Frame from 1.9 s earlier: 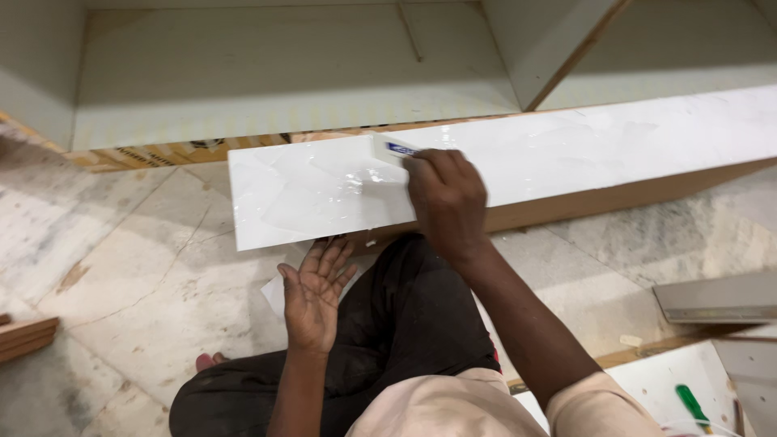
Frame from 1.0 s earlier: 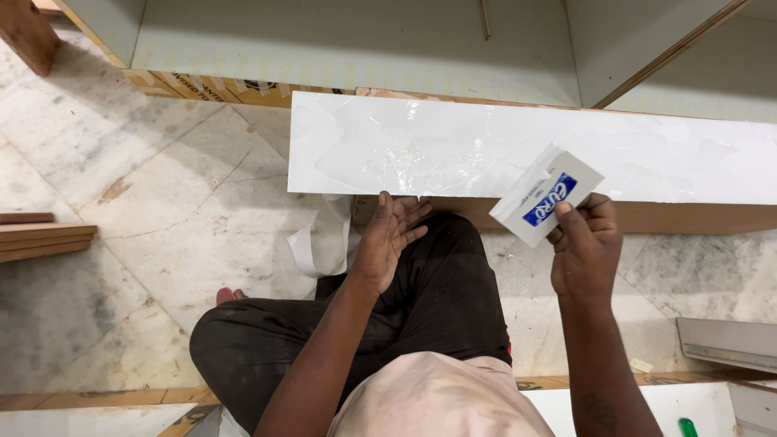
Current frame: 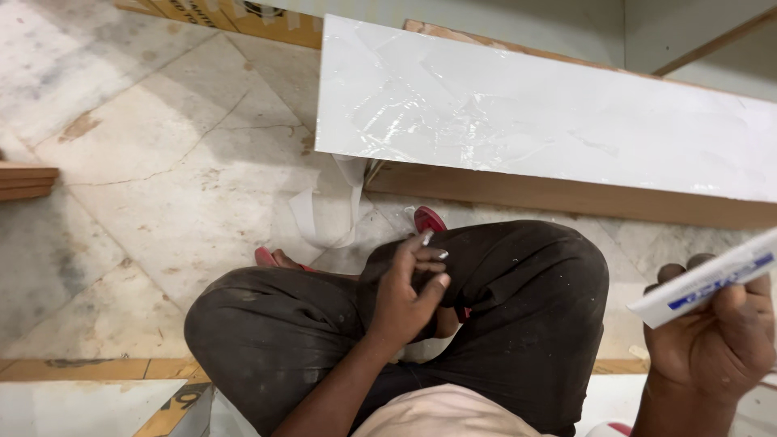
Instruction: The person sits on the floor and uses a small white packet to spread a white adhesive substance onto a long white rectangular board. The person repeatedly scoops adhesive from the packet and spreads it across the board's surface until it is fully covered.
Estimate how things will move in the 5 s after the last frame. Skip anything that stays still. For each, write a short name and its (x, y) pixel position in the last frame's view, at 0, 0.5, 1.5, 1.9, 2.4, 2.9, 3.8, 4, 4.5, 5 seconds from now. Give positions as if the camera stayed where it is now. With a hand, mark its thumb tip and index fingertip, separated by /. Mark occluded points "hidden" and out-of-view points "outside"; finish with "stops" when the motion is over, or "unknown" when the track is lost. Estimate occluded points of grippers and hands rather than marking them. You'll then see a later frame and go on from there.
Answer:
white spreader card with blue logo: (710, 279) (627, 234) (496, 173) (434, 228) (473, 163) (642, 138) (669, 169) outside (748, 271) (711, 252)
left hand: (443, 278)/(428, 235) (395, 243)/(376, 198) (362, 225)/(315, 174) (335, 224)/(302, 174) (405, 245)/(390, 200) (371, 217)/(353, 176) (395, 246)/(383, 204) (437, 257)/(427, 220) (473, 265)/(462, 224) (487, 260)/(475, 220)
right hand: (735, 289)/(722, 275) (654, 249)/(642, 224) (488, 193)/(500, 202) (436, 251)/(441, 256) (491, 167)/(492, 170) (667, 134)/(658, 143) (674, 190)/(678, 185) outside (734, 277)/(757, 281) (703, 264)/(716, 262)

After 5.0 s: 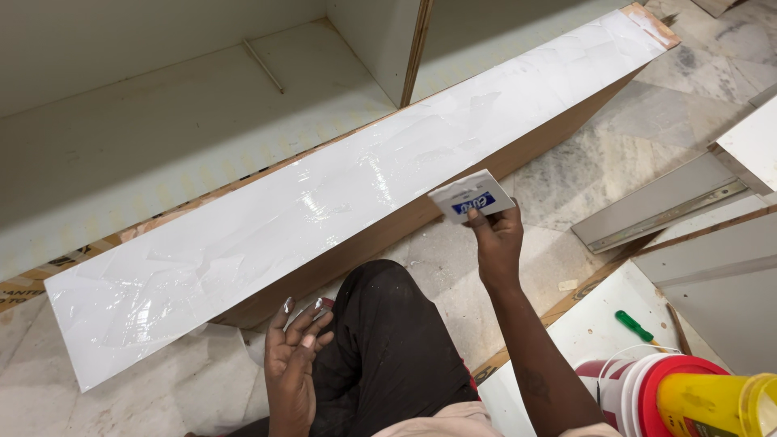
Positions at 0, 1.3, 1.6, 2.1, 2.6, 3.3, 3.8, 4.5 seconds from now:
white spreader card with blue logo: (471, 197) (497, 97) (535, 139) (476, 170) (537, 134) (446, 106) (399, 181) (536, 206)
left hand: (311, 334)/(293, 302) (309, 329)/(294, 307) (313, 326)/(295, 297) (334, 322)/(319, 293) (335, 327)/(321, 299) (342, 333)/(329, 304) (342, 331)/(329, 305) (385, 313)/(374, 281)
right hand: (471, 210)/(481, 200) (505, 104)/(509, 104) (526, 154)/(541, 145) (477, 180)/(483, 184) (536, 147)/(540, 145) (457, 116)/(455, 114) (413, 191)/(413, 186) (550, 211)/(550, 197)

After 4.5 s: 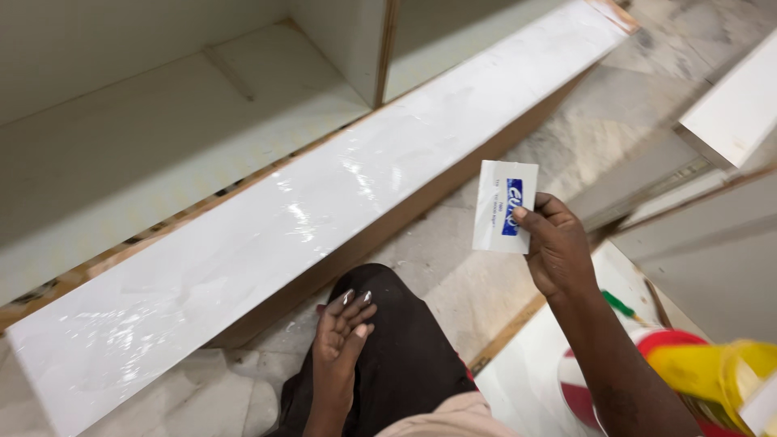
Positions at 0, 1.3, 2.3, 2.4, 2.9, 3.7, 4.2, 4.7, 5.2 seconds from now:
white spreader card with blue logo: (505, 206) (756, 405) hidden hidden hidden hidden hidden hidden hidden
long white-topped wooden board: (346, 200) (346, 200) (346, 200) (346, 200) (346, 200) (335, 174) (322, 193) (322, 194) (266, 229)
left hand: (364, 326)/(350, 294) (504, 330)/(499, 307) (486, 329)/(482, 307) (481, 328)/(477, 308) (432, 322)/(426, 286) (152, 345)/(93, 348) (145, 330)/(136, 312) (96, 274)/(97, 257) outside
right hand: (519, 210)/(518, 196) (747, 415)/(737, 411) (728, 409)/(721, 427) (761, 415)/(749, 434) (566, 273)/(554, 272) (390, 193)/(384, 194) (215, 336)/(209, 324) (185, 329)/(192, 318) outside/(14, 430)

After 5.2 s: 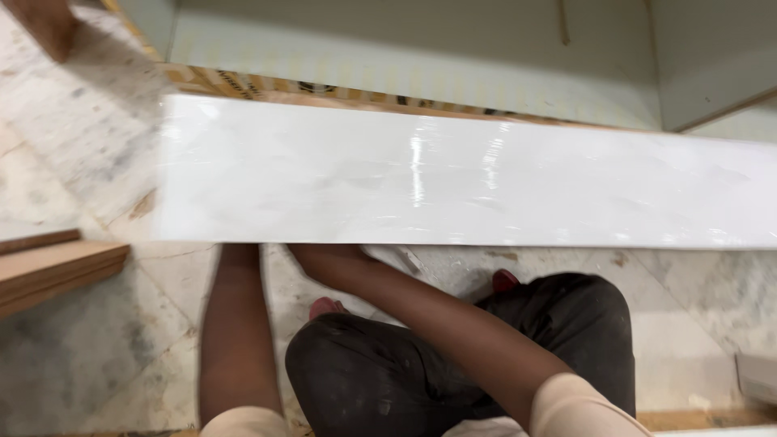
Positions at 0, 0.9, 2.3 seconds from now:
long white-topped wooden board: (467, 185) (432, 173) (432, 173)
left hand: (274, 185)/(274, 172) (316, 270)/(307, 259) (365, 238)/(357, 232)
right hand: (283, 230)/(287, 233) (587, 292)/(575, 285) outside

